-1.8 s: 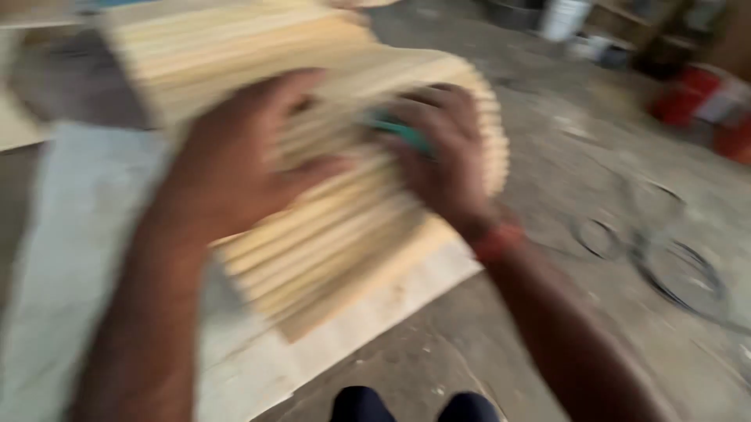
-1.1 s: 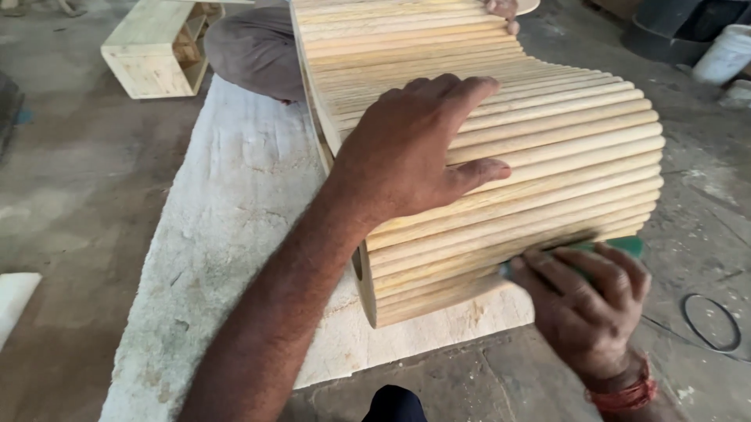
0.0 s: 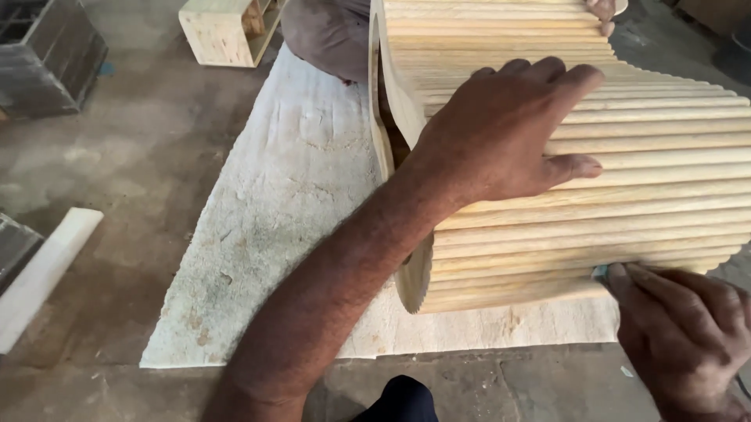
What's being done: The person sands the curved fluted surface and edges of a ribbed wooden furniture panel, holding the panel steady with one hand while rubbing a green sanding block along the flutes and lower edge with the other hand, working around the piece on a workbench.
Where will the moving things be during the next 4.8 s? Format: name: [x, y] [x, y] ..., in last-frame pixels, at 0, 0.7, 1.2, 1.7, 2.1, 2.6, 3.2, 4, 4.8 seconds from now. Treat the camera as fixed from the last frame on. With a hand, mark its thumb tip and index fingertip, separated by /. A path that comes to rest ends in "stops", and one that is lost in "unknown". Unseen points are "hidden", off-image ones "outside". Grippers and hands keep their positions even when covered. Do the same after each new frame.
green folded sanding disc: [603, 274] [559, 280] [575, 277] [602, 273] [569, 281] [520, 284] [540, 280] [645, 269] hidden
curved ribbed wooden furniture panel: [552, 147] [552, 146] [561, 141] [573, 145] [587, 147] [587, 149] [582, 143] [588, 144] [589, 147]
left hand: [591, 177]/[581, 77] [593, 176]/[583, 77] [593, 174]/[585, 74] [592, 173]/[582, 76] [586, 175]/[564, 81] [587, 182]/[558, 69] [587, 177]/[552, 60] [593, 171]/[561, 57] [591, 163]/[566, 62]
right hand: [616, 292]/[610, 290] [483, 307]/[478, 288] [548, 289]/[552, 283] [608, 284]/[606, 281] [527, 307]/[511, 289] [463, 320]/[458, 297] [501, 295]/[498, 275] [635, 286]/[651, 273] [650, 281]/[634, 258]

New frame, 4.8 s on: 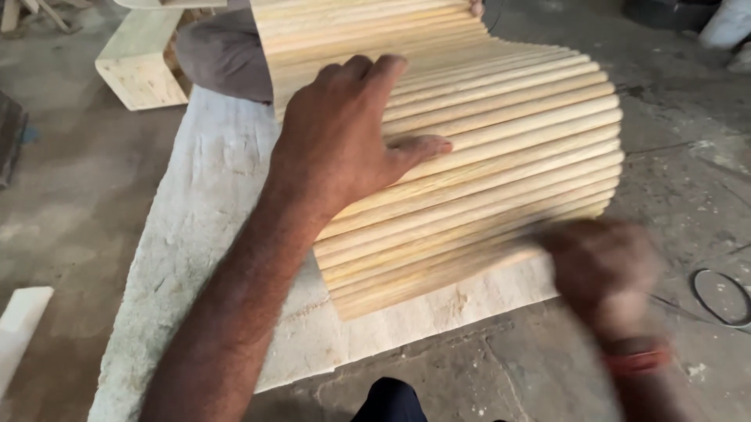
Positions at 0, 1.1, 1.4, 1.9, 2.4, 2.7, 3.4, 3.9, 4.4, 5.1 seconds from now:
green folded sanding disc: hidden outside [720, 216] [627, 221] [711, 203] [559, 223] [507, 242] [638, 206] [540, 244] [456, 278]
left hand: [446, 150]/[395, 61] [439, 134]/[399, 67] [439, 141]/[400, 72] [440, 138]/[401, 67] [439, 136]/[400, 67] [439, 135]/[403, 68] [441, 133]/[403, 66] [446, 128]/[403, 62] [443, 128]/[399, 58] [439, 135]/[385, 54]
right hand: [550, 242]/[530, 224] [649, 211]/[628, 205] [651, 230]/[648, 230] [536, 236]/[529, 232] [608, 208]/[595, 214] [506, 252]/[501, 241] [464, 275]/[447, 261] [640, 224]/[630, 218] [479, 276]/[467, 266] [403, 313]/[379, 297]

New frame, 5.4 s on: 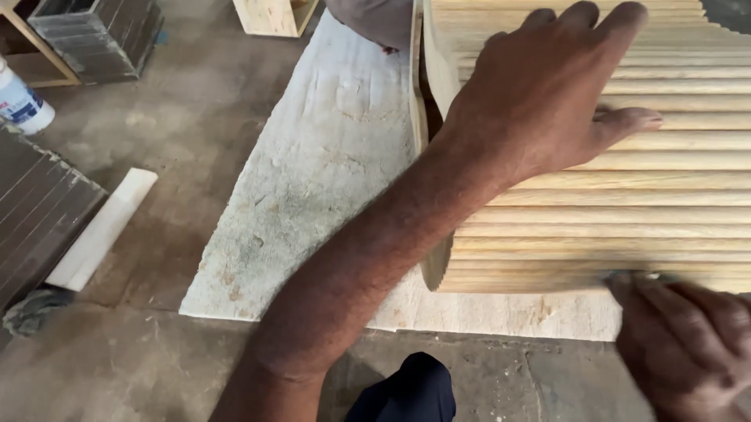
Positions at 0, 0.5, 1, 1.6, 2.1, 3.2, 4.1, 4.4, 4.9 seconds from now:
green folded sanding disc: [645, 277] [632, 283] [574, 280] [709, 283] [562, 297] hidden hidden hidden hidden
curved ribbed wooden furniture panel: [598, 135] [591, 145] [592, 143] [643, 141] [664, 139] [664, 142] [647, 141] [652, 141] [621, 139]
left hand: [641, 128]/[618, 11] [639, 128]/[609, 16] [639, 131]/[607, 20] [628, 127]/[600, 27] [647, 125]/[631, 38] [657, 128]/[638, 41] [645, 123]/[621, 30] [636, 123]/[630, 14] [622, 128]/[608, 16]
right hand: [623, 302]/[604, 289] [604, 309]/[581, 289] [555, 310]/[538, 288] [630, 320]/[639, 297] [494, 308]/[513, 274] [694, 295]/[690, 307] [707, 300]/[710, 291] [520, 312]/[508, 285] [472, 302]/[479, 291]

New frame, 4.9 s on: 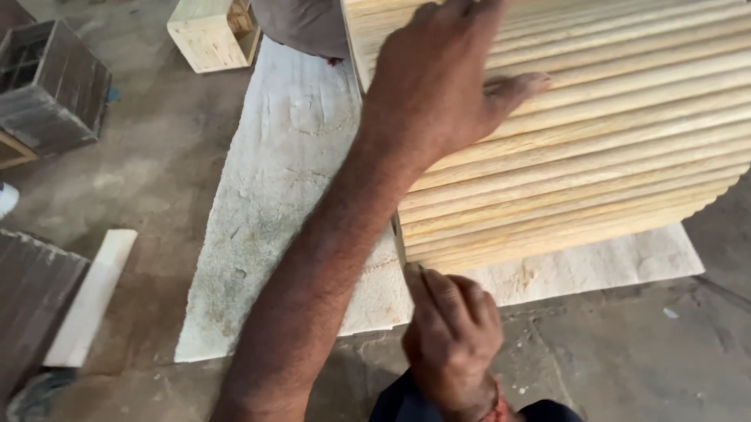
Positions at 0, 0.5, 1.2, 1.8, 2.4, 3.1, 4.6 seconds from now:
green folded sanding disc: hidden hidden [547, 261] [501, 260] [575, 248] [664, 233] [656, 250]
curved ribbed wooden furniture panel: [546, 100] [541, 100] [535, 101] [546, 96] [567, 98] [588, 94] [575, 110]
left hand: [545, 88]/outside [542, 89]/outside [549, 94]/outside [548, 91]/[500, 0] [553, 90]/[513, 3] [569, 90]/[537, 11] [566, 99]/[537, 21]
right hand: [440, 284]/[444, 272] [425, 296]/[415, 271] [483, 288]/[463, 260] [442, 294]/[428, 269] [695, 239]/[662, 221] [618, 247]/[605, 230] [723, 230]/[721, 227]

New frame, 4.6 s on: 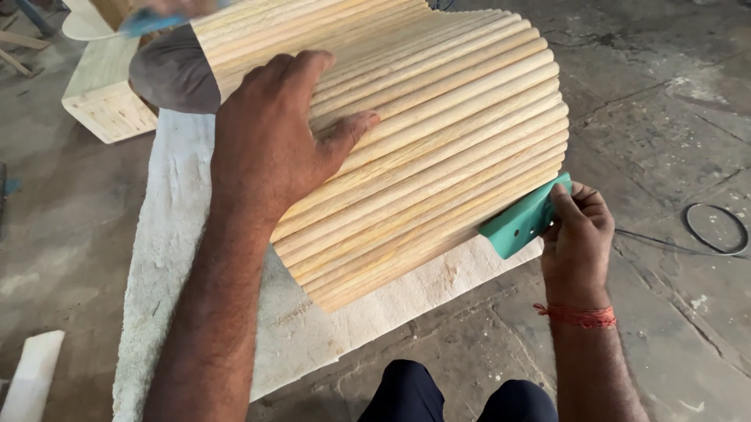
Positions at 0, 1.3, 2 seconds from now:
green folded sanding disc: [524, 219] [307, 337] [388, 293]
left hand: [375, 120]/[326, 62] [373, 116]/[322, 62] [362, 116]/[305, 60]
right hand: [564, 188]/[562, 186] [352, 294]/[358, 302] [429, 258]/[435, 258]

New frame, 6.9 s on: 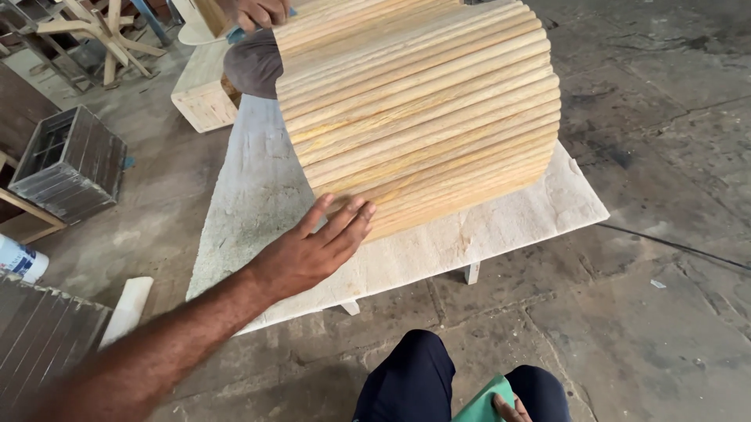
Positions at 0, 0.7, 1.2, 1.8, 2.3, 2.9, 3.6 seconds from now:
green folded sanding disc: [486, 403] [494, 329] [532, 193] [535, 175] [522, 188] [522, 182] [543, 172]
curved ribbed wooden furniture panel: [413, 103] [426, 106] [415, 84] [418, 75] [421, 80] [417, 86] [404, 85]
left hand: [347, 253]/[365, 219] [402, 124]/[399, 68] [400, 109]/[388, 52] [400, 102]/[389, 51] [402, 109]/[389, 57] [403, 97]/[381, 52] [398, 102]/[376, 48]
right hand: [502, 398]/[498, 388] [518, 299]/[514, 290] [568, 165]/[563, 162] [569, 150]/[566, 160] [557, 163]/[560, 162] [554, 154]/[555, 160] [568, 146]/[570, 156]

